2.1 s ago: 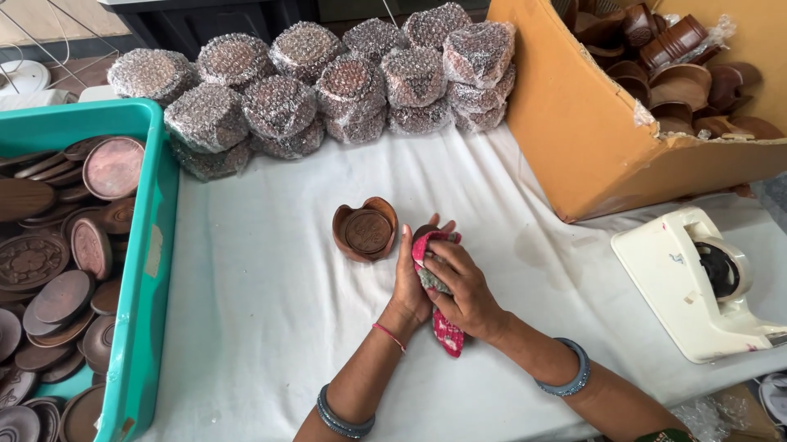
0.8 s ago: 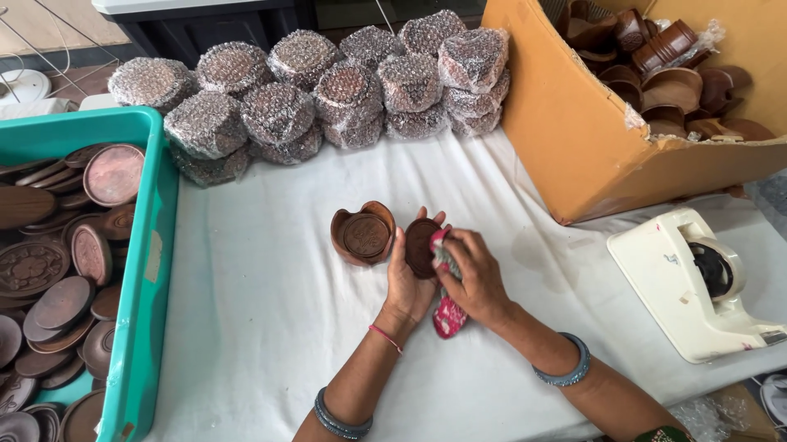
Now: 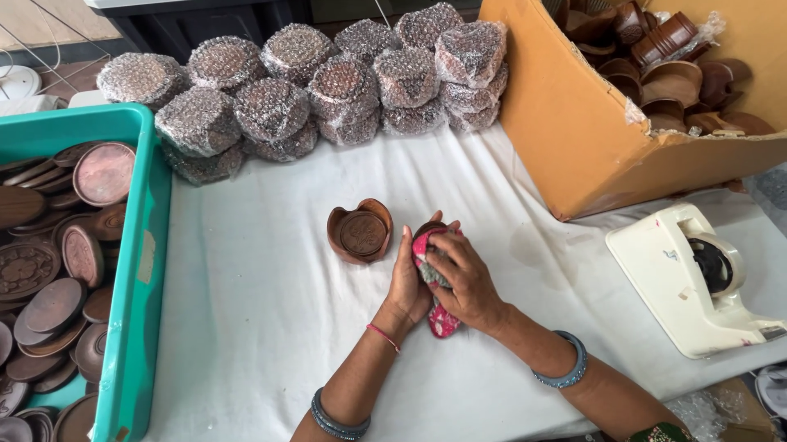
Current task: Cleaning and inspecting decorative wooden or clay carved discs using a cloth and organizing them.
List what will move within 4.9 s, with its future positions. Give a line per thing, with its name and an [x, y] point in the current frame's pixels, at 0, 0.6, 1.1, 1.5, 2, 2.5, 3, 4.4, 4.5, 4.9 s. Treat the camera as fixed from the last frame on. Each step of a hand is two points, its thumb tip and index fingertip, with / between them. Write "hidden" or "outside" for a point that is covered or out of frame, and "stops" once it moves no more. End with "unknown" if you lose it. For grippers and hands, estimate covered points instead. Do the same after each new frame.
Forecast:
pink patterned cloth: [435, 282] [444, 274] [462, 277] [479, 263] [478, 259] [501, 261] [475, 270] [447, 255] [452, 255] [460, 269]
dark carved wooden disc: [429, 241] [433, 244] [436, 247] [448, 230] [451, 223] [463, 239] [444, 221] [431, 251] [427, 247] [398, 218]
left hand: [401, 227]/[443, 214] [423, 239]/[455, 238] [420, 235]/[432, 242] [427, 236]/[421, 224] [436, 238]/[436, 236] [444, 238]/[443, 235] [432, 233]/[432, 232] [411, 228]/[457, 225] [431, 233]/[460, 234] [430, 238]/[388, 177]
right hand: [429, 277]/[426, 251] [439, 271]/[433, 241] [455, 241]/[448, 241] [471, 230]/[470, 229] [475, 223]/[471, 226] [481, 221]/[481, 224] [462, 232]/[457, 232] [431, 261]/[434, 230] [442, 249]/[445, 224] [463, 219]/[458, 224]

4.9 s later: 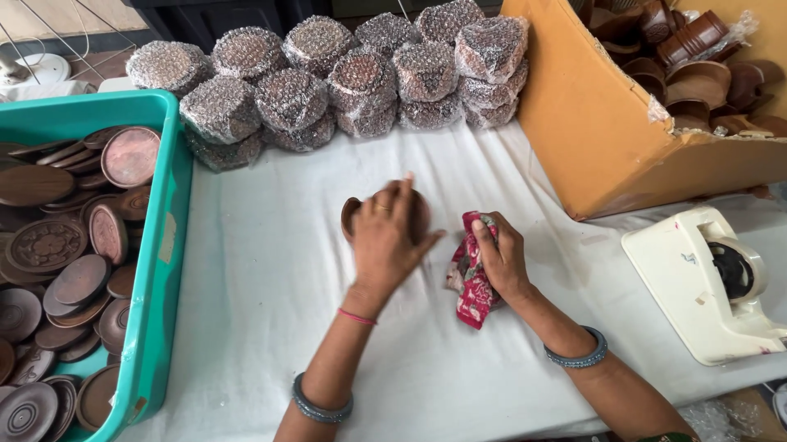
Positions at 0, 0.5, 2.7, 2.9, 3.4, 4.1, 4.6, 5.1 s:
pink patterned cloth: [473, 270] [468, 277] [459, 283] [458, 286] [460, 282] [461, 278] stops
dark carved wooden disc: [412, 216] [383, 212] [365, 222] stops
smooth greyish wooden disc: [80, 279] [80, 279] [80, 279] [80, 279] [67, 272] [90, 262] [33, 329] outside
pinkish-brown carved wooden disc: [107, 233] [107, 233] [107, 233] [107, 233] [107, 233] [107, 233] [107, 233] [86, 230]
left hand: [444, 237]/[403, 175] [414, 228]/[377, 177] unknown
right hand: [478, 220]/[473, 224] [464, 228]/[459, 235] [433, 252]/[442, 241] stops

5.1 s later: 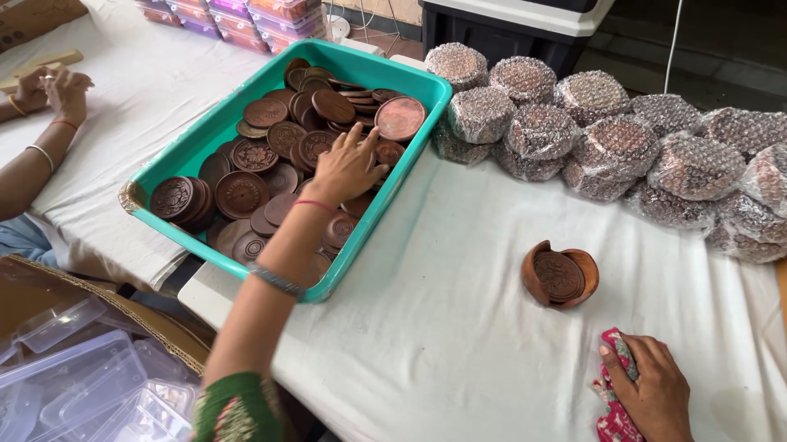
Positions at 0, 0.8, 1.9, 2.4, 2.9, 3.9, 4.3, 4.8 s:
dark carved wooden disc: hidden hidden hidden hidden hidden [328, 166] [324, 161] [314, 152]
pinkish-brown carved wooden disc: [357, 162] [296, 217] stops
reddish-brown carved wooden disc: [318, 147] [318, 147] [318, 147] [301, 169] [313, 171] [317, 189] stops
left hand: [385, 173]/[375, 129] [293, 198]/[293, 186] [255, 129]/[252, 123] [295, 150]/[285, 143] [321, 147]/[309, 147] [335, 180]/[323, 158] [326, 161]/[313, 160] [312, 145]/[302, 148]

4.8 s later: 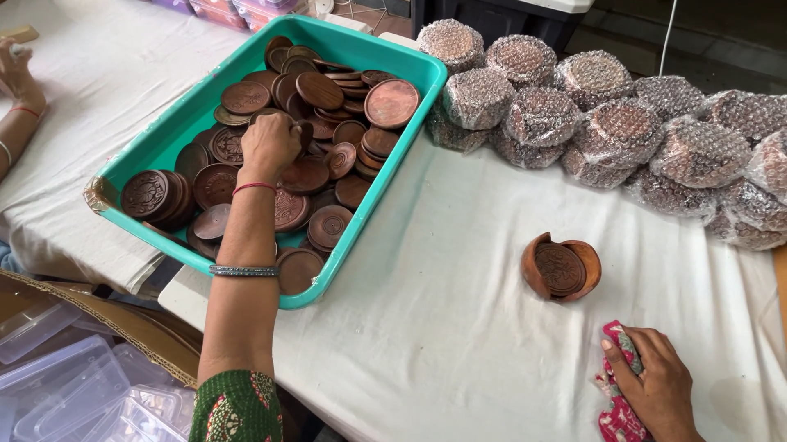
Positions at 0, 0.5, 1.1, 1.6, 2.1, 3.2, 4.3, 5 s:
pink patterned cloth: [619, 383] [619, 384] [604, 385] [608, 383] [644, 403] [624, 350] [646, 369] [622, 369]
dark carved wooden disc: [301, 136] [301, 131] [316, 105] [508, 244] [606, 316] [616, 329] [618, 327] [609, 329]
left hand: [299, 129]/[289, 132] [298, 123]/[289, 127] [314, 97]/[303, 102] [498, 225]/[501, 232] [597, 291]/[592, 304] [594, 289]/[634, 307] [605, 302]/[627, 298] [599, 295]/[635, 300]
right hand: [607, 344]/[622, 335] [606, 344]/[620, 335] [588, 341]/[611, 325] [575, 358]/[606, 325] [638, 387]/[632, 344] [608, 345]/[629, 312] [640, 348]/[665, 323] [612, 367]/[623, 326]

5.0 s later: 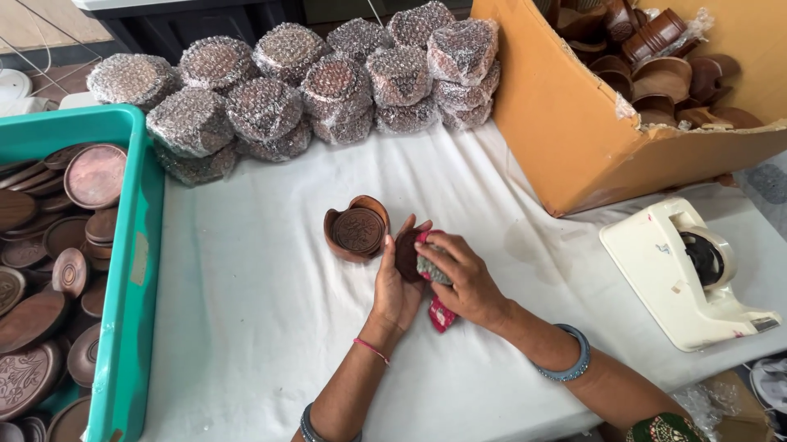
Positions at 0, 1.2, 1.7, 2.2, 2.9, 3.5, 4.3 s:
pink patterned cloth: [437, 277] [428, 291] [439, 274] [449, 273] [456, 265] stops
dark carved wooden disc: [411, 254] [404, 249] [415, 252] [426, 254] [437, 247] stops
left hand: [384, 235]/[416, 217] [396, 242]/[401, 218] [427, 264]/[424, 253] [430, 261]/[429, 247] [433, 255]/[430, 250] [431, 248]/[423, 243] [426, 248]/[424, 245]
right hand: [433, 280]/[416, 246] [429, 295]/[414, 261] [449, 274]/[430, 250] [453, 259]/[436, 233] [459, 249]/[450, 221] stops

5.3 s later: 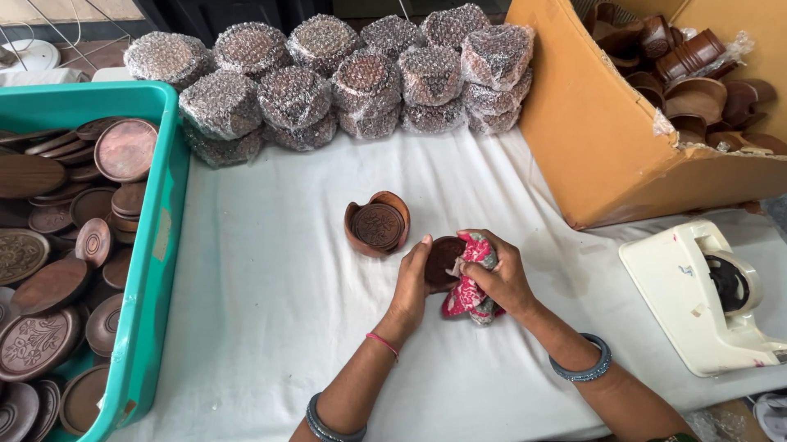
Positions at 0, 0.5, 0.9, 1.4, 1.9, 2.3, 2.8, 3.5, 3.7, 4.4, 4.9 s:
pink patterned cloth: [473, 277] [463, 267] [452, 267] [448, 261] [445, 259] [445, 253] [447, 265] [465, 266] [468, 270] [444, 270] [447, 270]
dark carved wooden disc: [444, 263] [440, 246] [433, 243] [429, 243] [423, 235] [426, 235] [423, 235] [434, 242] [441, 245] [419, 247] [425, 250]
left hand: [427, 238]/[446, 248] [417, 235]/[439, 222] [414, 233]/[433, 218] [412, 233]/[433, 217] [398, 228]/[421, 214] [413, 233]/[436, 229] [399, 229]/[420, 213] [409, 230]/[432, 225] [415, 235]/[427, 229] [392, 230]/[421, 211] [398, 232]/[428, 213]
right hand: [468, 264]/[460, 236] [459, 260]/[464, 229] [451, 275]/[441, 234] [447, 280]/[441, 231] [446, 288]/[427, 266] [450, 279]/[424, 247] [446, 285]/[428, 259] [466, 261]/[463, 220] [462, 257]/[464, 226] [436, 277]/[427, 246] [438, 273]/[437, 237]

